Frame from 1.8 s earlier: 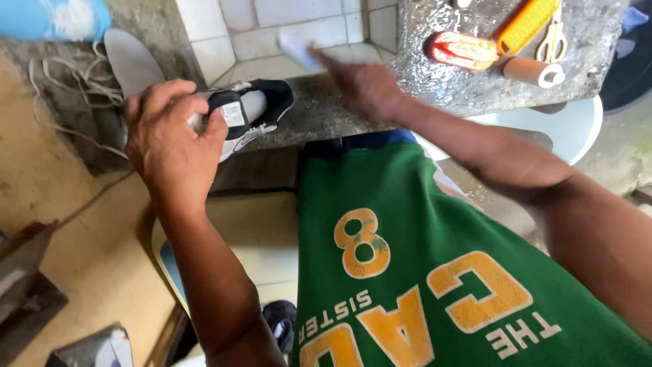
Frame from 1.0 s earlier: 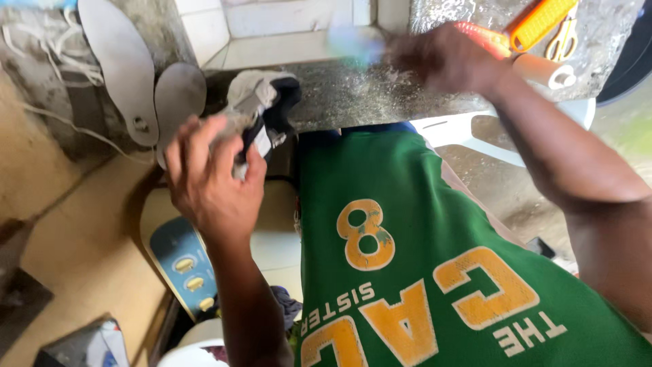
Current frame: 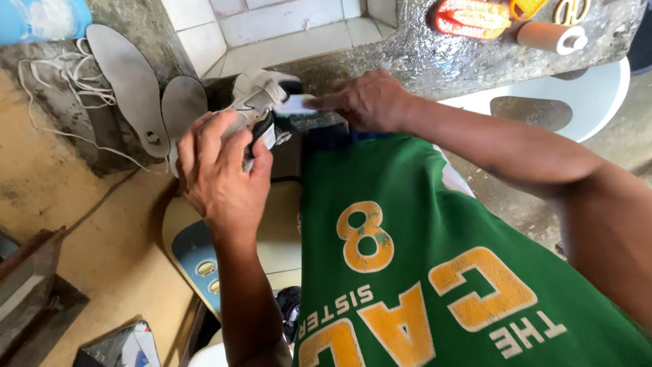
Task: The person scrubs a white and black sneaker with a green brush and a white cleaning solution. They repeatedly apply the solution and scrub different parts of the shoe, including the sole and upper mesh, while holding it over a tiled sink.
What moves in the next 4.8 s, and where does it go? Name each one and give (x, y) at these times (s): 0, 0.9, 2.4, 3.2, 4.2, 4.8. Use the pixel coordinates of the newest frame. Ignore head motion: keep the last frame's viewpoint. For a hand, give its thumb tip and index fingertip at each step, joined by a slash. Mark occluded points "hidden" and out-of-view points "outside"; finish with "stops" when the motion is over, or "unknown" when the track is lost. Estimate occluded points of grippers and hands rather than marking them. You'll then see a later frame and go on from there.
white and black sneaker: (250, 112) (271, 88) (232, 100) (252, 90) (242, 103) (270, 97)
green and white scrub brush: (301, 105) (307, 88) hidden (290, 77) (316, 82) (313, 84)
left hand: (257, 141)/(246, 136) (280, 97)/(267, 90) (200, 91)/(187, 97) (237, 70)/(225, 72) (227, 108)/(215, 107) (272, 109)/(258, 98)
right hand: (341, 121)/(304, 112) (344, 106)/(319, 87) (383, 20)/outside (337, 86)/(290, 58) (355, 91)/(326, 74) (349, 108)/(341, 99)

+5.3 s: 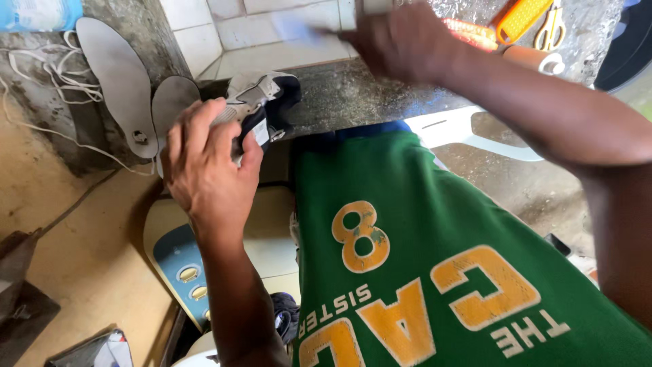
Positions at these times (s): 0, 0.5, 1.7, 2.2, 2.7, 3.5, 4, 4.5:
white and black sneaker: (250, 110) (248, 115) (245, 109) (216, 126) (218, 118) (245, 128) (212, 106) (230, 82)
green and white scrub brush: (306, 31) (343, 16) (320, 114) (324, 74) (329, 34) (276, 132) (282, 105) (272, 87)
left hand: (248, 133)/(235, 135) (239, 150)/(224, 153) (220, 157)/(204, 156) (204, 173)/(190, 175) (188, 152)/(176, 151) (236, 155)/(223, 154) (176, 84)/(167, 88) (214, 53)/(199, 49)
right hand: (362, 44)/(334, 27) (390, 28)/(390, 25) (368, 103)/(336, 98) unknown

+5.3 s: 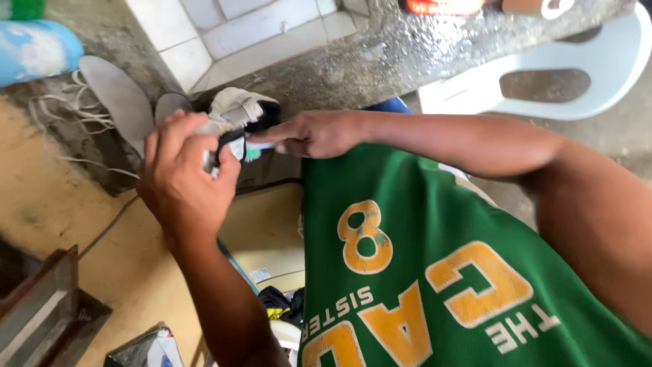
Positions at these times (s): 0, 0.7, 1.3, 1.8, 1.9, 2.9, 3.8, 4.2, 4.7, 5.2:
white and black sneaker: (234, 122) (235, 128) (242, 123) (215, 129) (210, 131) (199, 136) (216, 140) (246, 86) (258, 60) (255, 48)
green and white scrub brush: (259, 146) (264, 145) (310, 98) (310, 87) (288, 88) (293, 99) (209, 83) (262, 27) (321, 29) (409, 58)
left hand: (222, 145)/(210, 150) (225, 155)/(214, 156) (261, 142)/(244, 134) (196, 144)/(186, 148) (187, 144)/(176, 148) (173, 134)/(162, 138) (216, 144)/(200, 138) (227, 123)/(225, 119) (249, 87)/(259, 78) (257, 87)/(261, 91)
right hand: (295, 148)/(244, 134) (305, 142)/(284, 136) (335, 125)/(331, 115) (353, 107)/(307, 89) (347, 114)/(299, 92) (332, 114)/(291, 97) (241, 142)/(244, 118) (265, 77)/(276, 85) (343, 72)/(336, 58) (469, 29)/(477, 13)

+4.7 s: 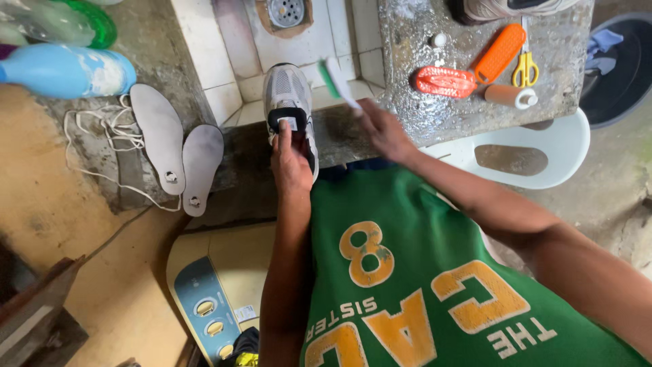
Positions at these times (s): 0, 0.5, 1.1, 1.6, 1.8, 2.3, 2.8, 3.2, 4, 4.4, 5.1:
white and black sneaker: (289, 107) (289, 98) (292, 93) (300, 84) (328, 77) (306, 84) (301, 92) (299, 95) (310, 94) stops
green and white scrub brush: (341, 87) (409, 110) stops
white cleaning solution bottle: (510, 97) (510, 97) (510, 97) (554, 79) (554, 63) (353, 90) (330, 106) (327, 111) (358, 75) (348, 88) (351, 76)
left hand: (280, 127)/(288, 121) (289, 126)/(289, 131) (286, 120)/(285, 116) (281, 90)/(292, 76) (310, 94)/(320, 80) (305, 101)/(311, 90) (297, 102)/(307, 90) (294, 102)/(306, 87) (295, 104)/(308, 91) (295, 103)/(310, 90) (291, 109)/(307, 94)
right hand: (359, 117)/(353, 108) (456, 86)/(461, 76) outside/(643, 39) (567, 64)/(587, 59) (559, 74)/(583, 49) (383, 90)/(357, 87) (357, 103)/(336, 105) (353, 107)/(330, 105) (362, 82)/(354, 66) (365, 73)/(347, 74) (356, 93)/(349, 62)

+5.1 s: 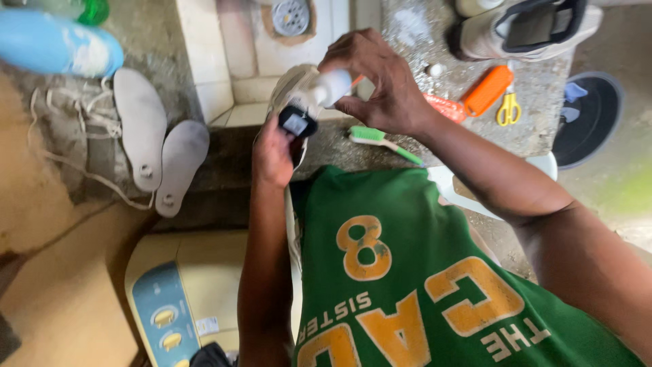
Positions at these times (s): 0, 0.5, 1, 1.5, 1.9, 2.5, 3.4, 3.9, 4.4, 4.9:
white and black sneaker: (291, 104) (285, 112) (280, 102) (274, 107) (276, 105) (287, 118) (284, 119) (283, 80) (254, 51) (250, 54)
green and white scrub brush: (383, 143) (383, 143) (383, 143) (320, 34) (304, 44) (274, 64) (275, 66) (283, 93) (279, 134) (268, 81)
white cleaning solution bottle: (330, 88) outside outside outside outside hidden hidden hidden hidden hidden
left hand: (271, 114)/(291, 104) (242, 121)/(280, 107) (240, 119)/(271, 99) (215, 127)/(267, 106) (228, 115)/(260, 119) (257, 101)/(284, 119) (251, 101)/(277, 115) (212, 105)/(268, 80) (175, 95)/(240, 58) (169, 96)/(244, 48)
right hand: (334, 105)/(330, 73) outside (400, 124)/(404, 114) (345, 54)/(347, 46) outside (294, 84)/(279, 46) (299, 98)/(286, 63) (312, 135)/(290, 91) (297, 146)/(270, 111) (303, 130)/(280, 87)

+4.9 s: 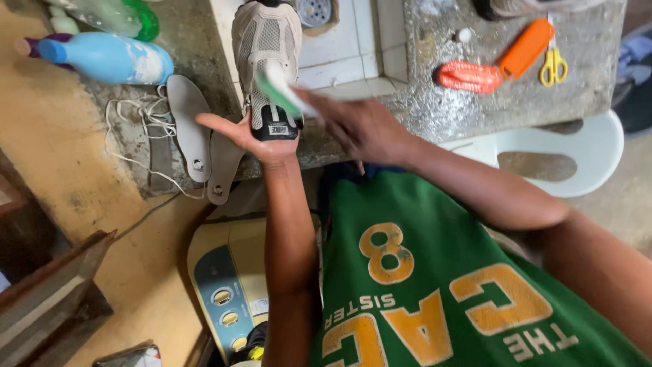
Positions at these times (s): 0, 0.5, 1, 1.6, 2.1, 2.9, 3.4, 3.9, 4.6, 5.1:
white and black sneaker: (267, 66) (270, 82) (262, 95) (277, 100) (293, 126) (296, 124) (297, 115) (319, 102) (345, 81) (316, 111)
green and white scrub brush: (287, 94) (288, 63) (285, 120) (285, 103) (335, 133) (406, 120) stops
left hand: (202, 121)/(261, 62) (203, 133)/(256, 75) (200, 147)/(249, 97) (212, 150)/(263, 97) (242, 153)/(281, 120) (257, 134)/(284, 108) (257, 127)/(282, 101) (280, 113)/(306, 85) (303, 89)/(331, 60) (268, 117)/(301, 92)
right hand: (328, 132)/(299, 96) (321, 114)/(297, 75) (322, 138)/(283, 113) (323, 129)/(286, 105) (360, 152)/(333, 121) outside outside (383, 44)/(367, 33) (420, 21)/(390, 14) outside

